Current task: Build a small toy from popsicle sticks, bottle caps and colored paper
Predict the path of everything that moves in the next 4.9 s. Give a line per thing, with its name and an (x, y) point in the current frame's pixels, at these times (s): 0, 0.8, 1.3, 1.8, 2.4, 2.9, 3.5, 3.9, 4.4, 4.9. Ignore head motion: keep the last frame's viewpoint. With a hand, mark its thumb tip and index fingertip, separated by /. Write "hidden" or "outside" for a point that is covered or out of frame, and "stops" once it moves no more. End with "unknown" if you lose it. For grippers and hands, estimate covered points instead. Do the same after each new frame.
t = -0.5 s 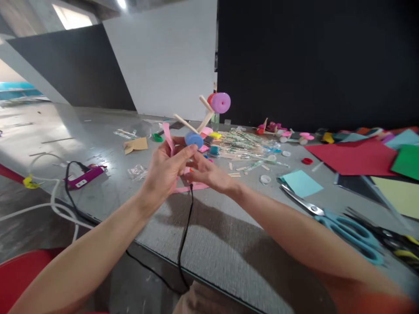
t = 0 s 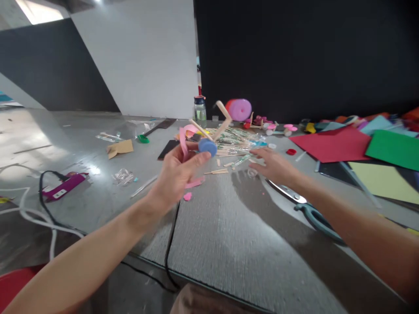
popsicle-stick toy with bottle-cap wheels: (221, 130) (277, 211) (272, 210) (275, 213) stops
short pink paper strip: (183, 140) (249, 204) (245, 200) (272, 193) (269, 206) (274, 205) (269, 213) (290, 195) (275, 199) (274, 204)
left hand: (214, 155)/(205, 151) (258, 216)/(256, 212) (253, 202)/(256, 199) (277, 196)/(274, 201) (268, 178)/(269, 178) (274, 230)/(266, 222) (259, 207)/(251, 192) (280, 216)/(287, 218) (281, 201)/(285, 207) (266, 203)/(260, 180)
right hand: (250, 160)/(250, 156) (289, 190)/(283, 194) (254, 192)/(262, 200) (283, 189)/(288, 200) (278, 203)/(286, 210) (274, 205)/(281, 210) (278, 210)/(282, 214) (302, 196)/(310, 196) (282, 205)/(282, 211) (276, 206)/(280, 213)

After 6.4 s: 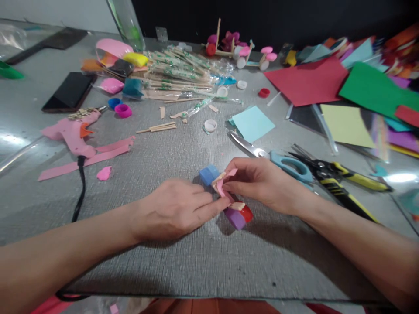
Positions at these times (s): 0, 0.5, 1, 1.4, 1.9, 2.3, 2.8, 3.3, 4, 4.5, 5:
left hand: (210, 206)/(227, 209) (211, 208)/(226, 207) (212, 208)/(228, 202) (213, 208)/(226, 203) (210, 205)/(221, 195) (207, 203)/(220, 193) (207, 201)/(221, 190) (207, 203)/(220, 192) (213, 181)/(216, 178) (215, 182)/(215, 175) (216, 186)/(219, 175)
right hand: (222, 188)/(226, 187) (217, 184)/(222, 179) (223, 181)/(224, 188) (218, 184)/(220, 189) (215, 183)/(221, 190) (220, 193)/(224, 200) (226, 191)/(227, 201) (227, 193)/(230, 203) (225, 176)/(226, 180) (220, 180)/(223, 189) (228, 174)/(229, 182)

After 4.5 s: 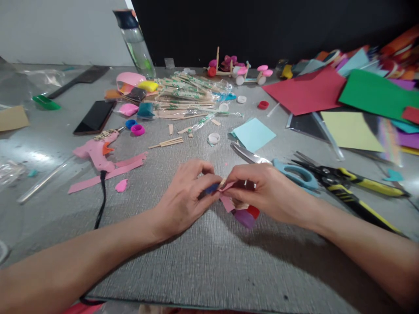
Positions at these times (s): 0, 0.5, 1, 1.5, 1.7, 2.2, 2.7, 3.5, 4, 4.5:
popsicle-stick toy with bottle-cap wheels: (229, 203) (233, 200) (231, 199) (232, 201) (231, 203) (227, 205) (218, 204) stops
short pink paper strip: (224, 195) (226, 192) (236, 189) (227, 193) (226, 195) (222, 194) (214, 196) stops
left hand: (221, 191)/(221, 185) (222, 195)/(224, 185) (224, 200)/(224, 186) (223, 194)/(224, 186) (223, 192)/(224, 187) (219, 189)/(223, 186) (212, 212)/(213, 213) (210, 209)/(213, 217) (215, 226)/(212, 230) (213, 226)/(209, 230)
right hand: (225, 189)/(229, 198) (233, 183)/(233, 190) (242, 181)/(240, 191) (228, 185)/(234, 189) (225, 186)/(234, 189) (232, 187)/(233, 191) (230, 201)/(229, 205) (235, 234)/(240, 225) (233, 235)/(241, 230) (234, 235)/(229, 222)

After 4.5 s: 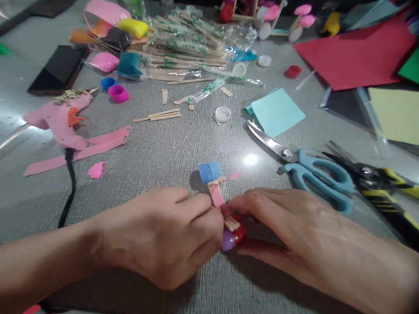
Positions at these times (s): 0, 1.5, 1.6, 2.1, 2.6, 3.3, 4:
left hand: (215, 241)/(206, 234) (210, 222)/(203, 220) (209, 222)/(202, 221) (211, 219)/(202, 219) (214, 187)/(205, 181) (221, 184)/(212, 187) (218, 183)/(218, 188)
right hand: (239, 247)/(235, 230) (226, 249)/(221, 208) (225, 250)/(222, 206) (234, 227)/(237, 216) (242, 186)/(234, 193) (229, 180)/(227, 183) (232, 174)/(238, 190)

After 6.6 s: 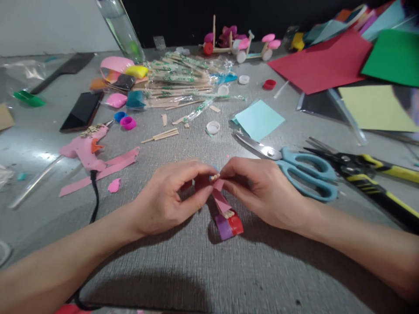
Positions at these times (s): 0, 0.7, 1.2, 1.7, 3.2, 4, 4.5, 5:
popsicle-stick toy with bottle-cap wheels: (222, 205) (222, 207) (224, 214) (230, 188) (222, 179) hidden hidden hidden
short pink paper strip: (218, 190) (217, 192) (218, 199) (234, 187) (212, 151) stops
pink hot glue gun: (84, 149) (84, 149) (84, 149) (84, 149) (84, 149) (43, 158) (89, 130) (260, 97)
left hand: (210, 186)/(220, 182) (208, 184)/(225, 178) (211, 195)/(224, 180) (212, 196)/(211, 184) (207, 195)/(199, 169) unknown
right hand: (219, 181)/(224, 187) (222, 181)/(226, 188) (219, 194)/(227, 199) (225, 192)/(229, 187) (248, 149)/(239, 155) (28, 185)/(52, 171) (88, 141)/(106, 153) (276, 113)/(279, 154)

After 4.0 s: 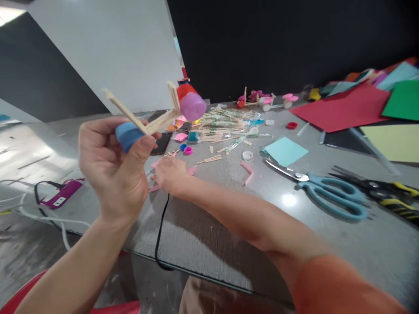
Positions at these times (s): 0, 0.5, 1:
popsicle-stick toy with bottle-cap wheels: (161, 121) (105, 127) (195, 121)
pink hot glue gun: (158, 165) (182, 152) (287, 135)
left hand: (160, 137)/(126, 124) (97, 145)/(64, 141) (190, 134)/(168, 122)
right hand: (150, 178)/(157, 173) (184, 157)/(189, 164) (293, 144)/(300, 166)

